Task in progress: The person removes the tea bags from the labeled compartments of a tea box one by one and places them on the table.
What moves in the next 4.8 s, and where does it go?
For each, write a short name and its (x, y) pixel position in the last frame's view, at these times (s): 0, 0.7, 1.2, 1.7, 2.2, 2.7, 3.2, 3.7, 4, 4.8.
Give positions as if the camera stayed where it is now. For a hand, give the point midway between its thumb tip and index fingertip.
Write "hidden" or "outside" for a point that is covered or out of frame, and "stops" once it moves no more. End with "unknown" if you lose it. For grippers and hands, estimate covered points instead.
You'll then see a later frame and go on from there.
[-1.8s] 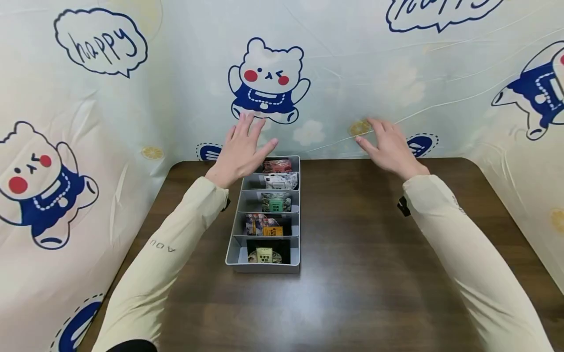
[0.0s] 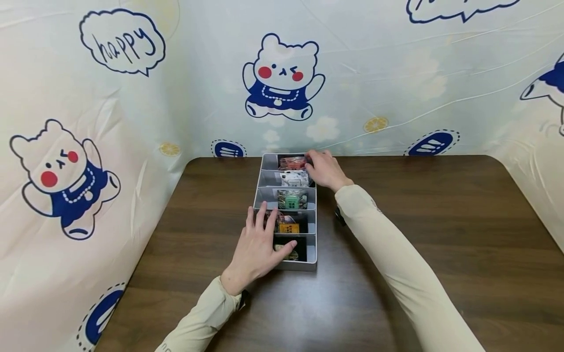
pink-label black tea bag: (293, 163) (293, 163) (296, 165) (296, 167) (296, 167) (297, 166) (299, 166) (301, 164) (303, 161) (311, 153)
right hand: (297, 159) (298, 158) (298, 160) (298, 166) (300, 166) (301, 163) (303, 164) (306, 159) (307, 155) (316, 144)

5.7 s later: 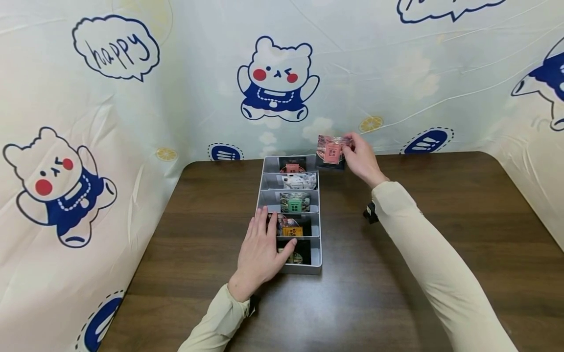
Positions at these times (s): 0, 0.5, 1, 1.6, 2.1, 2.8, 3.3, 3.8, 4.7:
pink-label black tea bag: (331, 153) (336, 157) (338, 169) (337, 182) (338, 185) (337, 187) stops
right hand: (335, 140) (340, 145) (341, 156) (338, 168) (340, 172) (339, 175) (339, 175) (339, 175) (334, 167)

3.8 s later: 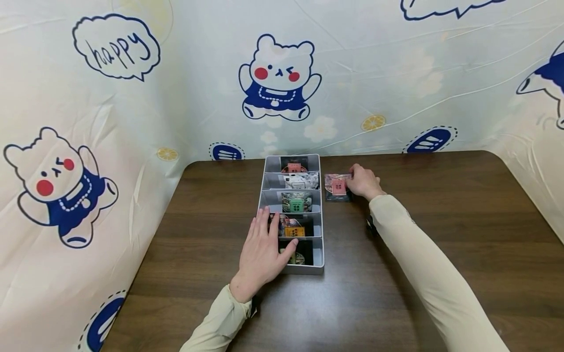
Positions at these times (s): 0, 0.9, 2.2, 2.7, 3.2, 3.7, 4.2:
right hand: (341, 175) (336, 167) (299, 160) (296, 160) stops

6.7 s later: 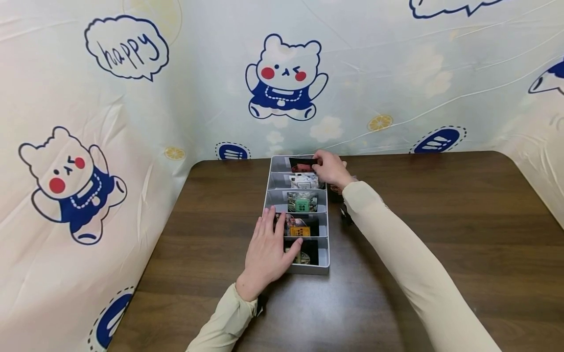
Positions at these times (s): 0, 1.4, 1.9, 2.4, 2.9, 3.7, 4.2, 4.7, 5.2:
pink-label black tea bag: (303, 166) (310, 159) (312, 154) (317, 150) (326, 155) (342, 160) (352, 163) (362, 166) (371, 171)
right hand: (304, 162) (312, 152) (315, 147) (319, 143) (330, 144) (346, 148) (356, 150) (366, 156) (375, 158)

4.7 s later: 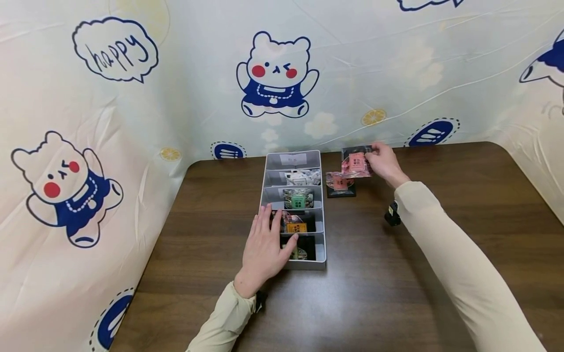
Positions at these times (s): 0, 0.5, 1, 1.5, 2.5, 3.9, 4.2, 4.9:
pink-label black tea bag: (356, 161) (365, 166) (372, 169) (377, 172) (379, 179) stops
right hand: (360, 151) (368, 153) (375, 156) (380, 159) (381, 168) (380, 171) stops

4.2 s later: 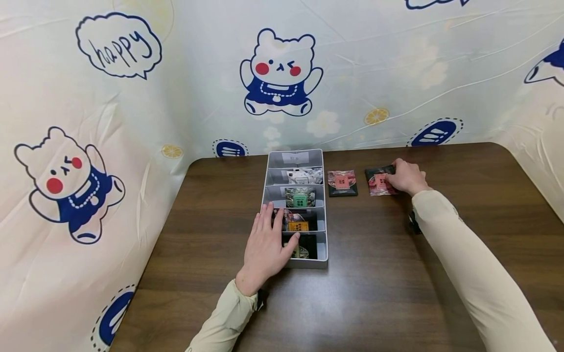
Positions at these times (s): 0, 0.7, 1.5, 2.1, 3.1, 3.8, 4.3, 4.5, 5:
right hand: (382, 171) (383, 172) (364, 166) (321, 162) (304, 172) (301, 176) stops

